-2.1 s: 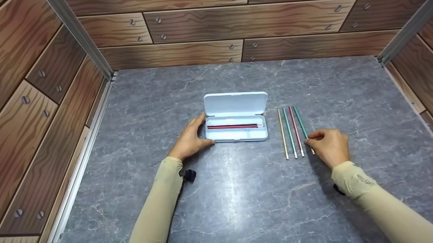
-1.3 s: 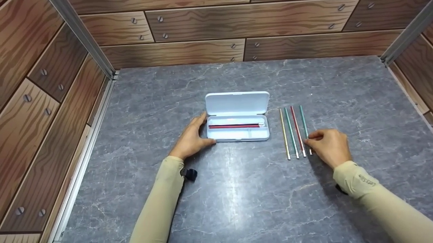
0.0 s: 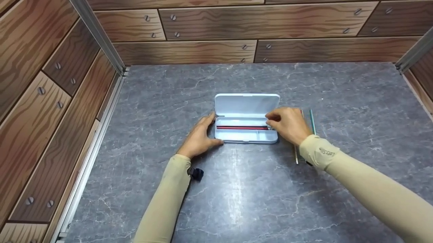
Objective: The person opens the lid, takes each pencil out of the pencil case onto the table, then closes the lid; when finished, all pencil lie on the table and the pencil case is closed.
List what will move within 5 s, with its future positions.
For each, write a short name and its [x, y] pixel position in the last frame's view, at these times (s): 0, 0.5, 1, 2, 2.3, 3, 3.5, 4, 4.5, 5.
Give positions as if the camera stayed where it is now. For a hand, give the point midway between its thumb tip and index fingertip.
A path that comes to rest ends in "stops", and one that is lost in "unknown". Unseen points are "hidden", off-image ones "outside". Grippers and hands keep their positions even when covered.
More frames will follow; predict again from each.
dark navy pencil: [243, 126] [243, 126] [243, 126] [249, 123] [259, 123] [301, 128] [324, 128] [331, 131] [330, 131] [328, 133]
right hand: [271, 123] [264, 127] [262, 128] [271, 131] [281, 133] [319, 142] [337, 144] [339, 144] [335, 145] [328, 147]

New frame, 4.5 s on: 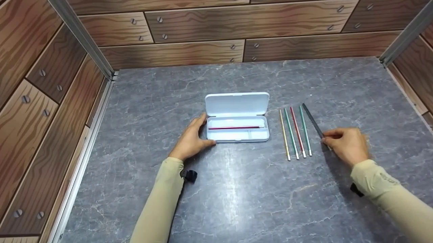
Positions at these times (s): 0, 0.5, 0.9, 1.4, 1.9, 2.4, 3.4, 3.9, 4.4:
dark navy pencil: [317, 126] [313, 128] [314, 127] [308, 115] stops
right hand: [325, 139] [318, 142] [319, 141] [308, 132] [274, 123] [256, 127] [254, 128] [255, 127] [260, 127]

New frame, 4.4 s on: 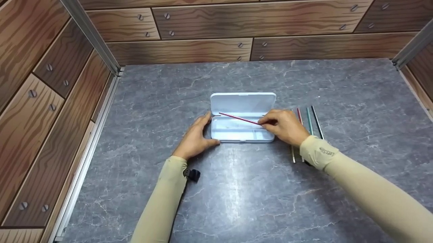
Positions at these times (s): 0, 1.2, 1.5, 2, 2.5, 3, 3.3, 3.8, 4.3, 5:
red pencil: [244, 120] [281, 123] [293, 122] [315, 119] [328, 119] [334, 128] [333, 130] [332, 132] [326, 127] [326, 127]
right hand: [265, 128] [301, 135] [311, 135] [331, 134] [339, 134] [340, 140] [336, 143] [333, 144] [330, 136] [285, 124]

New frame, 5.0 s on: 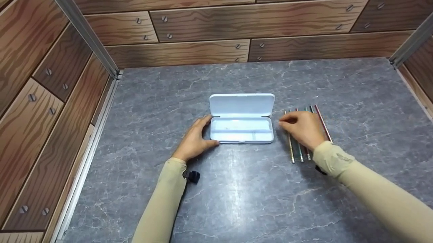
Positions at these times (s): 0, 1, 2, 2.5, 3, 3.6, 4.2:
silver and black striped pencil: hidden hidden [238, 121] [244, 121] [260, 120] [288, 124] [310, 125]
right hand: [283, 124] [258, 132] [257, 129] [264, 129] [279, 130] [305, 137] [326, 138]

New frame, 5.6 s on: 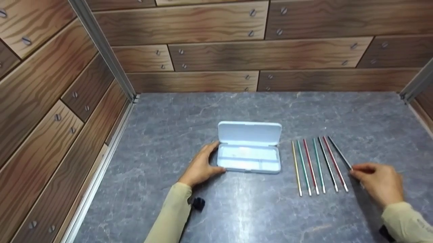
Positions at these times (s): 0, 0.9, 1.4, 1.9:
right hand: [354, 171] [347, 171] [347, 173] [346, 165]

